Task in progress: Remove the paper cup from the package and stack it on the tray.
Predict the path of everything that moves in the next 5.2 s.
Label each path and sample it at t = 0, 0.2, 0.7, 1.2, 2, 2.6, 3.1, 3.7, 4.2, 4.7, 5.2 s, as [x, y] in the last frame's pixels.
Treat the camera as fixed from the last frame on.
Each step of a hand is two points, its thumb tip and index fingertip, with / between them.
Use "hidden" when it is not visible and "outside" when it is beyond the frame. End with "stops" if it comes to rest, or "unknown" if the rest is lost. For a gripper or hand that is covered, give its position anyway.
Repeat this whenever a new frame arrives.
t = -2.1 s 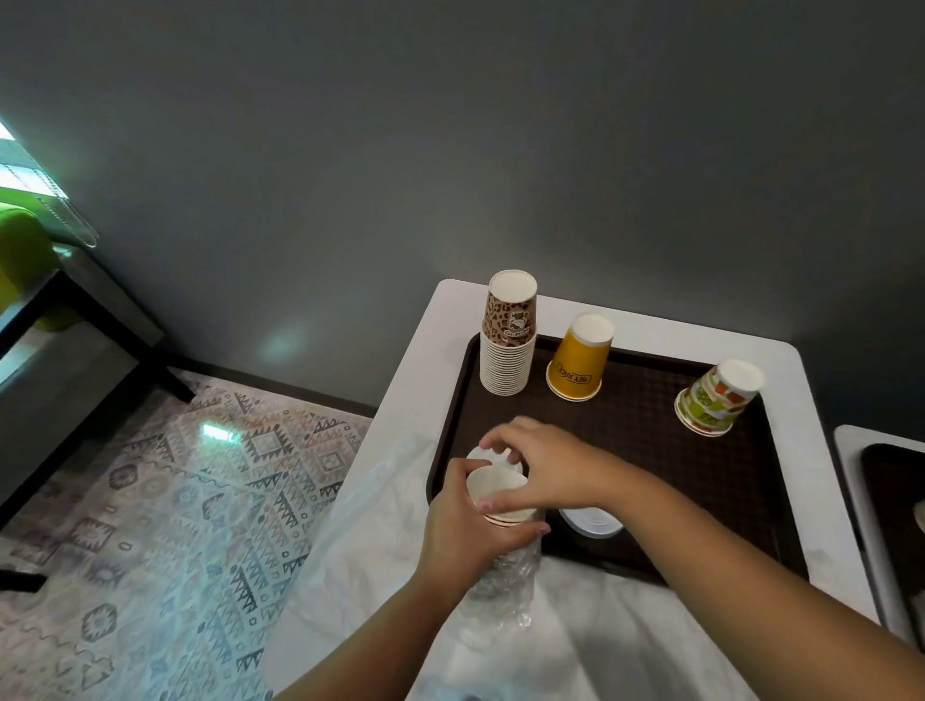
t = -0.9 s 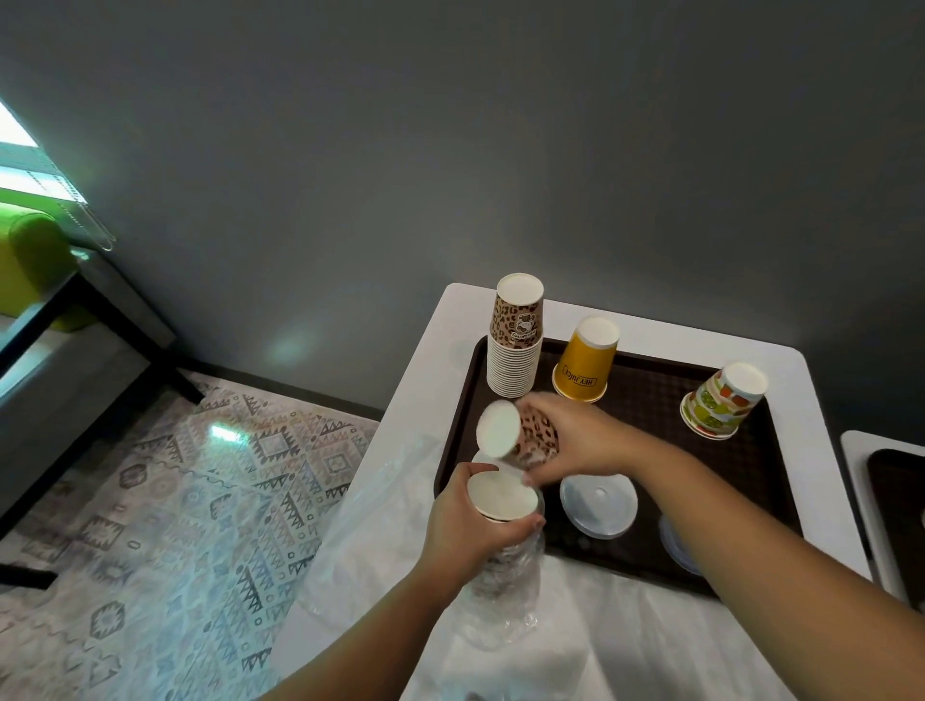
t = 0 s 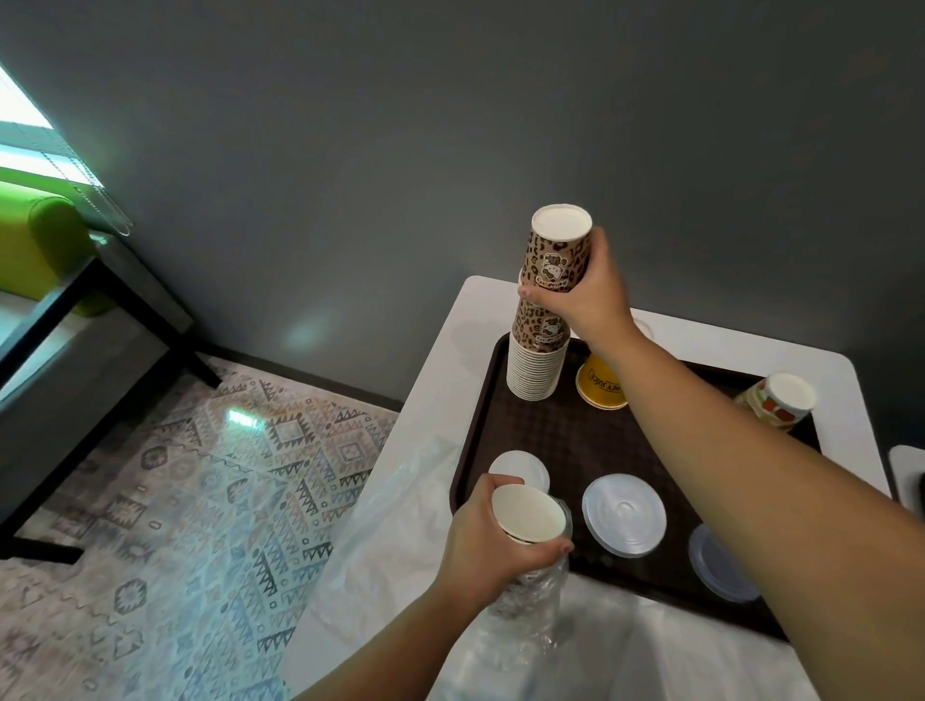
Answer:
leopard-print paper cup: [556, 253] [553, 285] [564, 312] [552, 313] [552, 313] [552, 313] hidden hidden hidden hidden hidden
leopard-print paper cup: [528, 515] [528, 514] [543, 530] [534, 515] [557, 494] [558, 237] [545, 299] [555, 309] stops
leopard-print paper cup: hidden hidden hidden hidden [532, 539] [528, 522] [528, 521] [529, 532] [548, 552] [537, 545] [531, 538]
clear plastic cup sleeve: [525, 601] [526, 599] [539, 624] [533, 618] [524, 618] [527, 600] [526, 603] [527, 621] [535, 629] stops
left hand: [568, 547]/[519, 480] [568, 545]/[521, 479] [587, 568]/[534, 495] [581, 559]/[525, 485] [568, 549]/[518, 491] [562, 549]/[518, 490] [563, 551]/[518, 488] [565, 576]/[510, 496] [577, 586]/[526, 507] [568, 579]/[516, 505] [567, 578]/[520, 504]
right hand: [518, 286]/[567, 230] [522, 283]/[574, 221] [541, 328]/[571, 264] [517, 546]/[502, 471] [574, 530]/[538, 461] [515, 266]/[562, 212] [533, 266]/[568, 209] [510, 556]/[501, 481] [524, 573]/[518, 502] [561, 539]/[546, 551] [503, 543]/[506, 480]

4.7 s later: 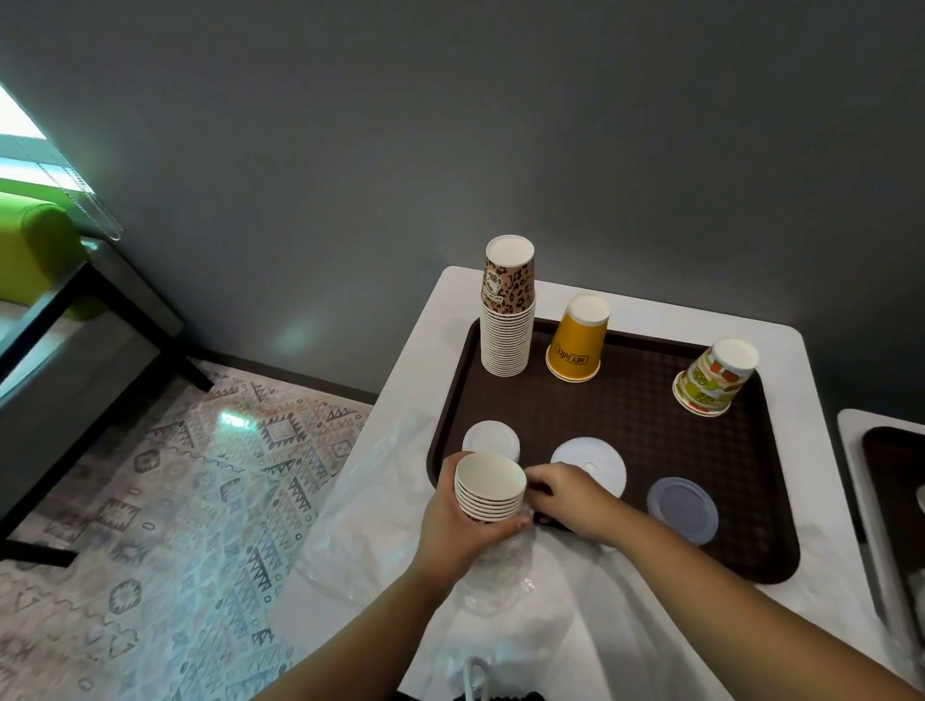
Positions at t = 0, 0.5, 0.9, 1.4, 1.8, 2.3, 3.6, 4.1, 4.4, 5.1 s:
leopard-print paper cup: [490, 478] [484, 472] [486, 463] [511, 447] [489, 208] [502, 262] [497, 274] [497, 274] [497, 274] hidden
leopard-print paper cup: hidden hidden hidden [484, 482] [485, 477] [486, 477] [510, 463] [459, 241] [494, 229] [504, 264]
left hand: [529, 525]/[483, 462] [527, 521]/[486, 461] [525, 502]/[489, 463] [524, 503]/[485, 466] [523, 503]/[482, 460] [530, 512]/[483, 462] [532, 508]/[476, 469] [520, 507]/[472, 467] [519, 506]/[472, 466] [525, 515]/[470, 459]
right hand: [526, 494]/[512, 505] [468, 493]/[475, 442] [476, 460]/[479, 408] [537, 477]/[498, 424] [476, 249]/[501, 188] [498, 300]/[535, 246] [548, 481]/[499, 430] [460, 296]/[476, 220] [485, 259]/[520, 211] [477, 424]/[477, 388]

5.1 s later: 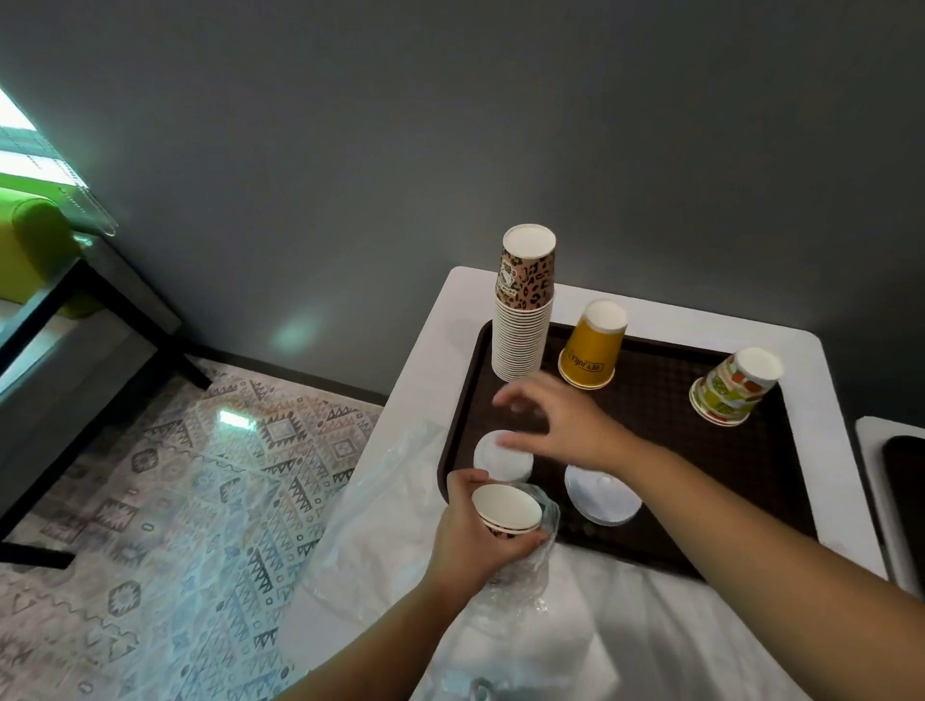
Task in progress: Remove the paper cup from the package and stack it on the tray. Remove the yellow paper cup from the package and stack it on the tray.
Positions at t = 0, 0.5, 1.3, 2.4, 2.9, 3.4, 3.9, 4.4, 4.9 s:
leopard-print paper cup: [507, 512] [515, 511] [550, 201] [528, 258] stops
clear plastic cup sleeve: [516, 574] [509, 578] [517, 566] [531, 472] [563, 402] [517, 369] [542, 499] [542, 541] [576, 576]
left hand: [545, 534]/[486, 473] [552, 556]/[499, 480] [526, 520]/[504, 486] [491, 419]/[525, 411] [562, 350]/[604, 327] [448, 317]/[450, 283] [400, 483]/[419, 477] [448, 486]/[452, 478] [578, 644]/[588, 575]
right hand: [495, 438]/[494, 400] [525, 534]/[479, 470] [511, 239]/[564, 173] [545, 364]/[561, 306] [589, 519]/[589, 424] [679, 490]/[699, 490] [767, 593]/[780, 582] [790, 630]/[760, 617] [715, 613]/[703, 558]

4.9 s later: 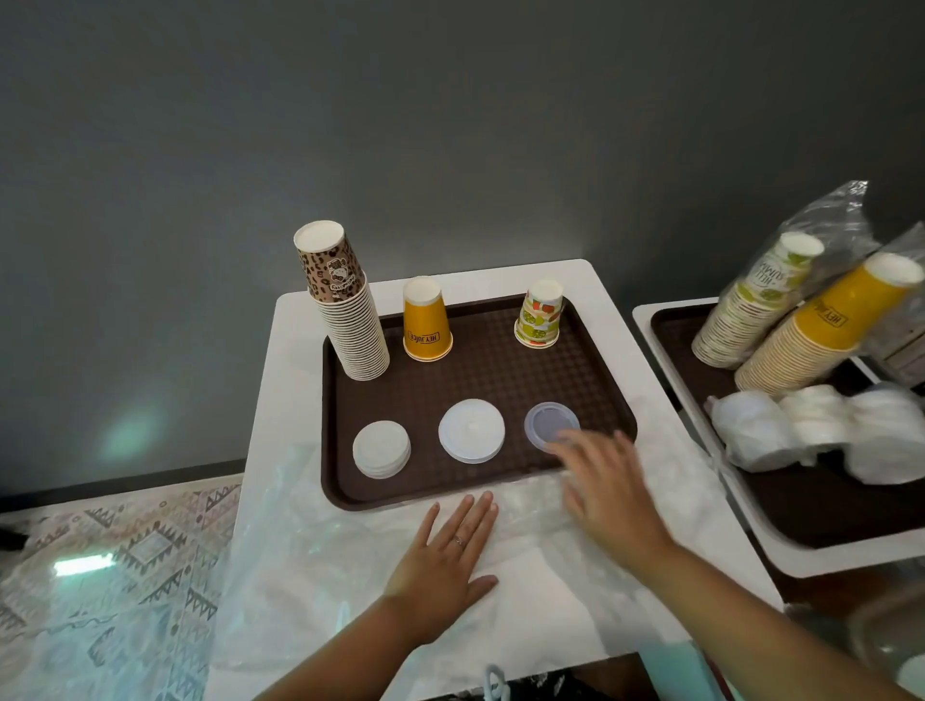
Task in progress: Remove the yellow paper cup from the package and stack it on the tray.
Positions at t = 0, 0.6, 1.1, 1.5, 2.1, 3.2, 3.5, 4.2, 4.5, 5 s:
clear plastic cup sleeve: [499, 529] [495, 522] [482, 521] [485, 523] [731, 465] stops
plastic-wrapped stack of yellow cups: [824, 330] [824, 330] [824, 330] [824, 330] [824, 330] [914, 282] [913, 301] [895, 303] [895, 300] [921, 311]
left hand: [491, 565]/[483, 508] [447, 552]/[455, 511] [387, 557]/[402, 517] [377, 556]/[396, 521] [492, 461]/[513, 445] [917, 327]/[857, 267] [890, 345]/[853, 288] [883, 351]/[843, 299] [869, 357]/[838, 317] [772, 400]/[798, 352]
right hand: [567, 480]/[549, 446] [541, 530]/[533, 494] [589, 518]/[569, 470] [596, 514]/[579, 467] [622, 435]/[611, 434] [817, 337]/[836, 328] [785, 363]/[838, 357] [805, 356]/[807, 369] [892, 342]/[879, 351] outside/[900, 323]

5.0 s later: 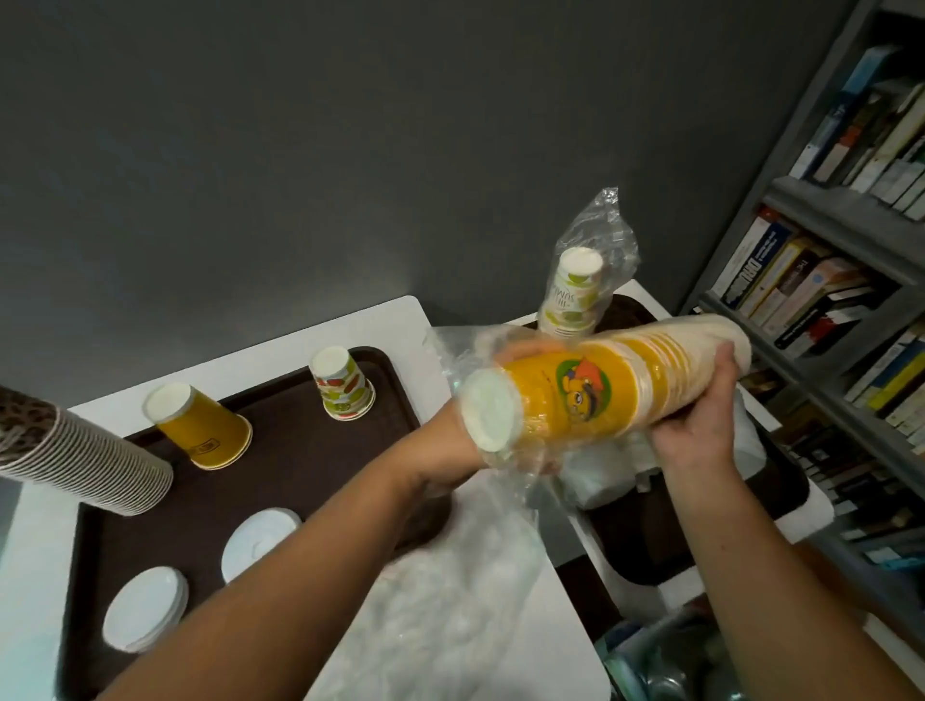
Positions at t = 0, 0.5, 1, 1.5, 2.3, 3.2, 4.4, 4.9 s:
plastic-wrapped stack of yellow cups: [607, 384] [383, 479] [184, 615] [111, 653] [209, 599] [242, 589] outside outside
yellow paper cup: hidden hidden hidden hidden hidden hidden [34, 591] outside
left hand: [524, 485]/[542, 421] [247, 650]/[319, 529] outside/[248, 601] [185, 691]/[162, 563] [253, 693]/[235, 597] outside/[210, 574] outside/[115, 653] [22, 656]/outside
right hand: [718, 340]/[675, 337] [412, 386]/[522, 314] [39, 652]/[156, 431] outside/[99, 533] outside/[199, 590] outside/[249, 632] outside outside

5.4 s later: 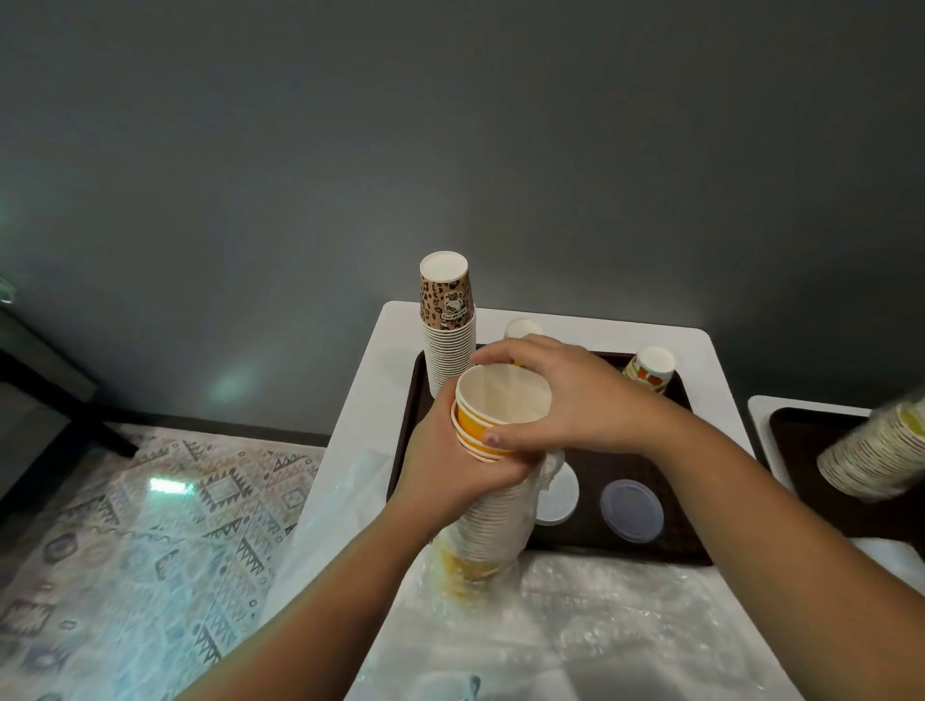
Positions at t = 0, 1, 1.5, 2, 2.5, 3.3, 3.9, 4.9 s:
plastic-wrapped stack of yellow cups: [488, 506] [477, 481] [476, 465] [475, 470] [480, 492] [481, 493] [479, 486] [482, 500]
yellow paper cup: [500, 408] [554, 311] [522, 342] [529, 352] [530, 319] [530, 319] [530, 319] hidden
yellow paper cup: hidden [480, 393] [475, 387] [476, 388] [485, 395] [531, 354] [555, 288] [532, 336]
left hand: [535, 460]/[492, 375] [517, 426]/[475, 369] [514, 413]/[470, 362] [513, 416]/[466, 360] [523, 439]/[474, 370] [539, 427]/[479, 367] [513, 422]/[467, 370] [526, 445]/[482, 386]
right hand: [476, 433]/[462, 353] [527, 352]/[544, 303] [502, 326]/[540, 282] [514, 344]/[525, 306] [469, 406]/[444, 352] [584, 381]/[531, 306] [528, 316]/[561, 281] [489, 383]/[461, 335]

